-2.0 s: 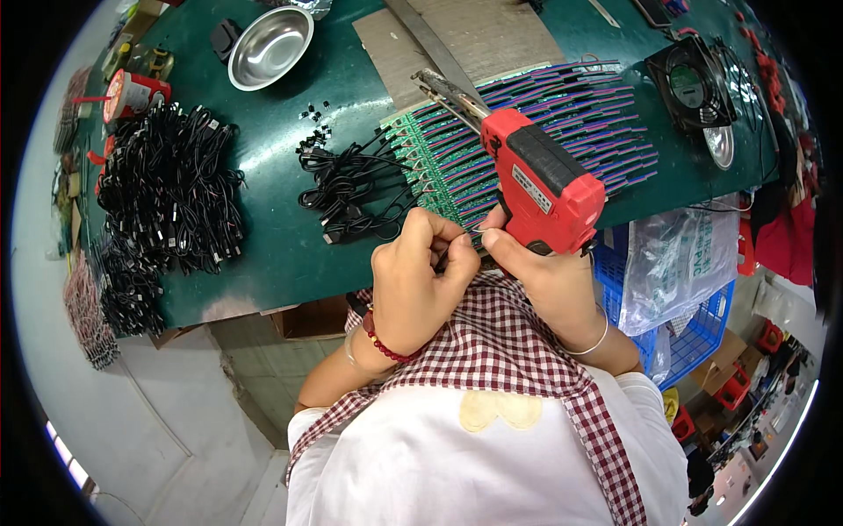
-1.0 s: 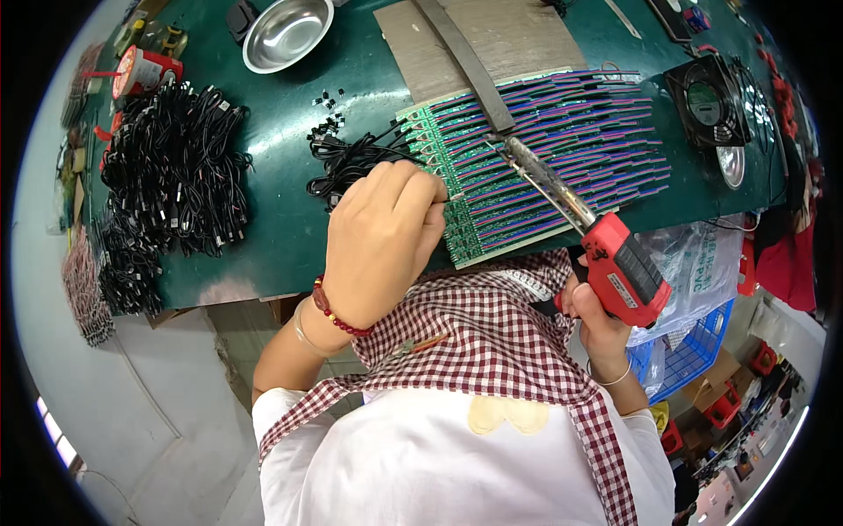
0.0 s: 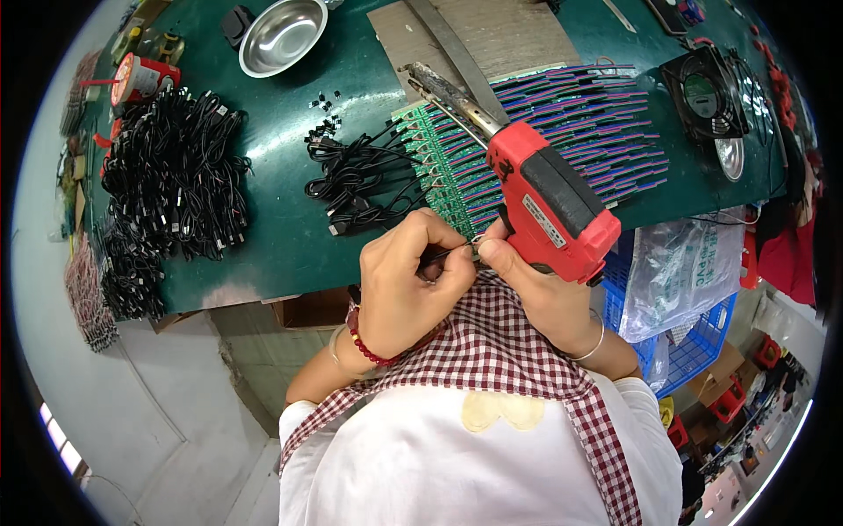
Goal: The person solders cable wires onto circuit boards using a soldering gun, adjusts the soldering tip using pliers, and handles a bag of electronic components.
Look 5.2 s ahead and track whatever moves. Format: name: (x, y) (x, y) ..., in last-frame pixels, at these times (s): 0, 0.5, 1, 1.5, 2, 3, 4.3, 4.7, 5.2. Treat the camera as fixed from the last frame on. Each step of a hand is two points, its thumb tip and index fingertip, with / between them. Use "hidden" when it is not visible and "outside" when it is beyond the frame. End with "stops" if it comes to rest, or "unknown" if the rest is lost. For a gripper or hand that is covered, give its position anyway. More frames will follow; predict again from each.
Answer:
red soldering gun: (533, 181) (595, 241) (581, 267) (557, 191) (552, 176) (582, 261) (581, 281) (583, 282) (598, 274)
coiled black USB cable: (432, 263) (375, 204) (373, 207) (446, 265) (453, 269) (371, 207) (366, 211) stops
left hand: (459, 252)/(451, 245) (418, 198)/(419, 191) (420, 200)/(422, 191) (453, 246)/(452, 244) (467, 250)/(463, 252) (419, 197)/(419, 189) (422, 199)/(424, 187) (425, 203)/(432, 185) (419, 202)/(422, 188)
right hand: (486, 248)/(489, 240) (570, 284)/(567, 266) (556, 307)/(562, 292) (507, 262)/(513, 228) (497, 241)/(497, 228) (556, 298)/(562, 281) (553, 316)/(564, 291) (551, 317)/(565, 295) (565, 309)/(570, 296)

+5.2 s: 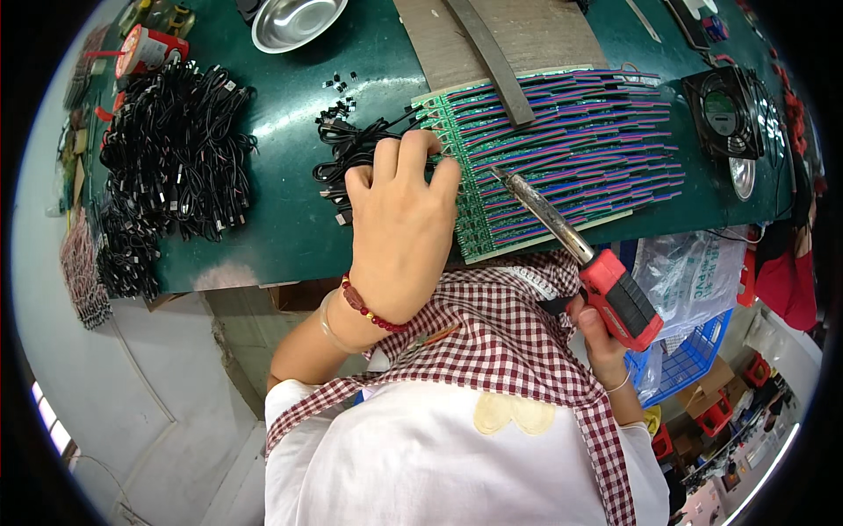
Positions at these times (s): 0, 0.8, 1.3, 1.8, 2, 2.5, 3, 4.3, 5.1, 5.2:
red soldering gun: (607, 281) (645, 253) (653, 242) (630, 199) (569, 166) (557, 172) (610, 262) (578, 301) stops
coiled black USB cable: hidden (232, 161) (237, 186) (365, 230) (436, 255) (450, 247) (395, 206) (395, 210) stops
left hand: (436, 193)/(441, 178) (248, 159)/(233, 162) (241, 180)/(228, 181) (388, 209)/(386, 209) (465, 241)/(458, 236) (475, 234)/(470, 230) (443, 199)/(443, 192) stops
right hand: (571, 313)/(577, 300) (621, 284)/(617, 255) (628, 273)/(622, 245) (557, 258)/(577, 204) (512, 241)/(518, 207) (510, 243)/(516, 220) (578, 298)/(582, 276) (555, 323)/(575, 298) (552, 328)/(573, 305) (552, 329)/(572, 306)

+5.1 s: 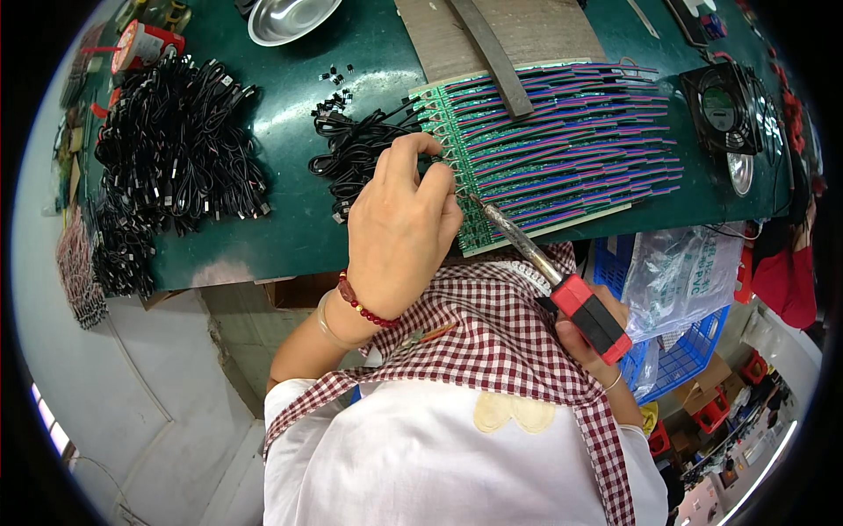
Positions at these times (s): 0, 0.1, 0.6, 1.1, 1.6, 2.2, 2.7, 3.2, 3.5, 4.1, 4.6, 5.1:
red soldering gun: (577, 301) (575, 301) (606, 284) (622, 267) (653, 252) (659, 235) (562, 186) (614, 185) (573, 179) (578, 176) (602, 281) (582, 299)
coiled black USB cable: hidden hidden hidden (233, 171) (287, 140) (337, 212) (469, 255) (454, 261) (445, 258) (432, 237) (384, 226) (385, 228)
left hand: (438, 196)/(437, 189) (439, 195)/(438, 188) (440, 195)/(438, 188) (236, 154)/(224, 163) (255, 160)/(260, 155) (361, 197)/(348, 195) (470, 259)/(461, 258) (484, 260)/(478, 252) (471, 246)/(463, 241) (457, 229)/(454, 222) (445, 207)/(443, 202) (445, 205)/(441, 201)
right hand: (550, 322)/(571, 299) (550, 324)/(570, 300) (566, 318)/(570, 295) (596, 304)/(590, 264) (630, 288)/(616, 245) (611, 281)/(604, 232) (504, 255)/(521, 210) (541, 232)/(551, 204) (518, 249)/(532, 209) (531, 241)/(540, 216) (572, 311)/(577, 293) (555, 321)/(574, 299)

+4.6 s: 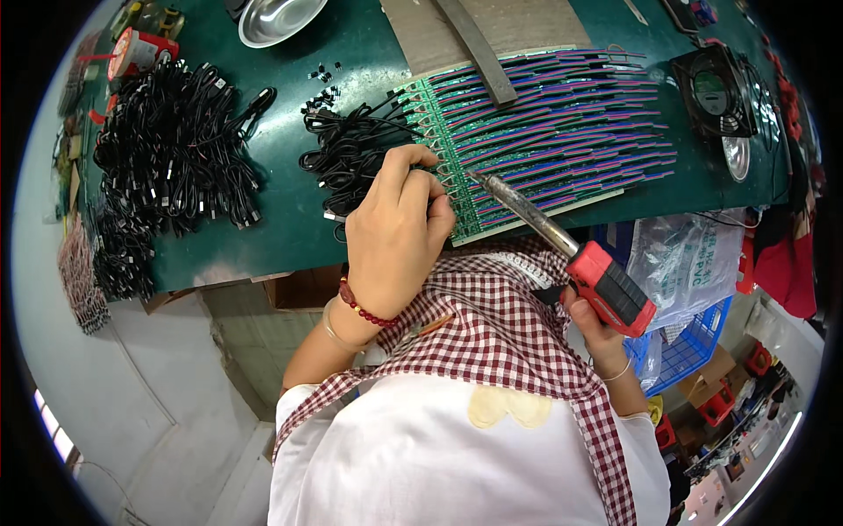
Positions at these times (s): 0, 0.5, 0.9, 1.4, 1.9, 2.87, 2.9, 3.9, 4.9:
red soldering gun: (597, 270) (578, 289) (587, 289) (574, 290) (592, 292) (608, 277) (608, 273) (638, 187) (645, 198)
coiled black USB cable: (375, 221) (375, 223) (375, 223) (374, 226) (376, 226) (362, 231) (361, 230) (372, 232) (372, 232)
coiled black USB cable: hidden hidden hidden hidden hidden hidden hidden (235, 235) (420, 295)
left hand: (433, 200)/(430, 194) (433, 197)/(428, 193) (434, 196)/(429, 192) (433, 198)/(430, 193) (434, 200)/(431, 195) (436, 206)/(428, 201) (437, 207)/(428, 200) (194, 174)/(197, 178) (477, 240)/(449, 220)
right hand: (567, 301)/(572, 283) (551, 312)/(569, 289) (559, 313)/(575, 281) (550, 314)/(568, 287) (561, 322)/(569, 296) (567, 318)/(568, 295) (576, 313)/(572, 286) (637, 208)/(607, 203) (622, 249)/(608, 203)

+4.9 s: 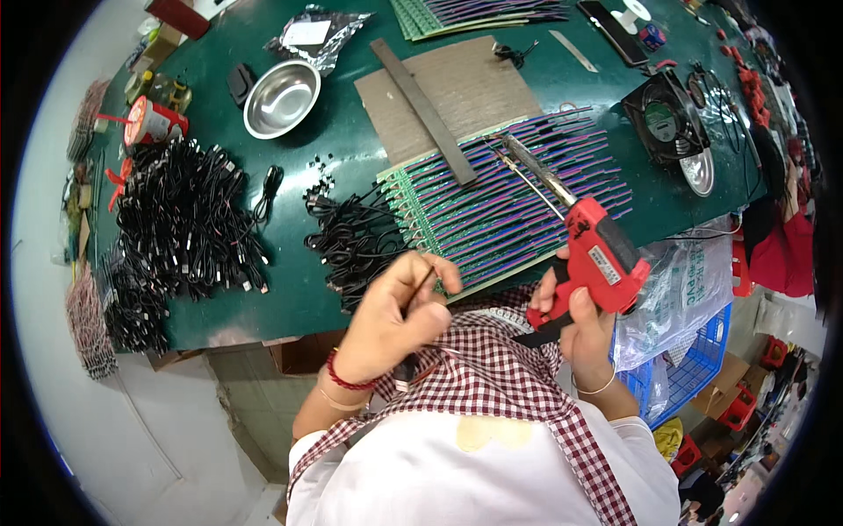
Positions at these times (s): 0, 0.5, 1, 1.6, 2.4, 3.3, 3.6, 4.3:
red soldering gun: (593, 239) (515, 202) (457, 228) (462, 307) (436, 315) (451, 305) (455, 300) (458, 294)
red-handled pliers: (661, 67) (661, 67) (653, 68) (762, 99) (594, 158) (598, 155) (604, 155) (603, 166)
left hand: (448, 298)/(425, 285) (519, 313)/(519, 275) (468, 312)/(498, 275) (479, 327)/(491, 298) (482, 346)/(493, 330) (492, 339)/(499, 327) (486, 340)/(495, 327) (474, 346)/(487, 320)
right hand: (576, 287)/(562, 251) (590, 406)/(587, 347) (666, 89)/(662, 70) (766, 99)/(756, 104) (613, 174)/(631, 126) (623, 170)/(630, 119) (630, 170)/(636, 119) (626, 183)/(632, 147)

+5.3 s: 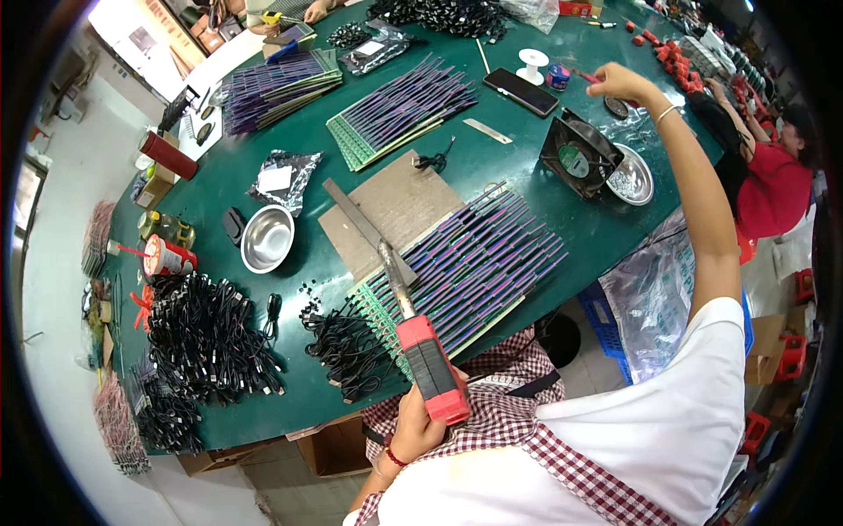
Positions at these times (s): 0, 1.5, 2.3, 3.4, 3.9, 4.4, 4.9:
red soldering gun: (424, 350) (463, 292) (444, 294) (542, 340) (467, 319) (473, 294) (536, 359)
coiled black USB cable: hidden (395, 386) (382, 386) (392, 374) (399, 395) (386, 386) (375, 382)
left hand: (452, 403)/(457, 380) (406, 371)/(405, 375) (396, 372)/(389, 372) (402, 361)/(394, 361) (421, 379)/(412, 379) (403, 371)/(396, 370) (400, 359)/(393, 361)
right hand: (590, 97)/(597, 91) (438, 360)/(440, 313) (426, 353)/(427, 338) (517, 384)/(518, 356) (433, 383)/(433, 336) (457, 351)/(455, 318) (526, 394)/(530, 385)

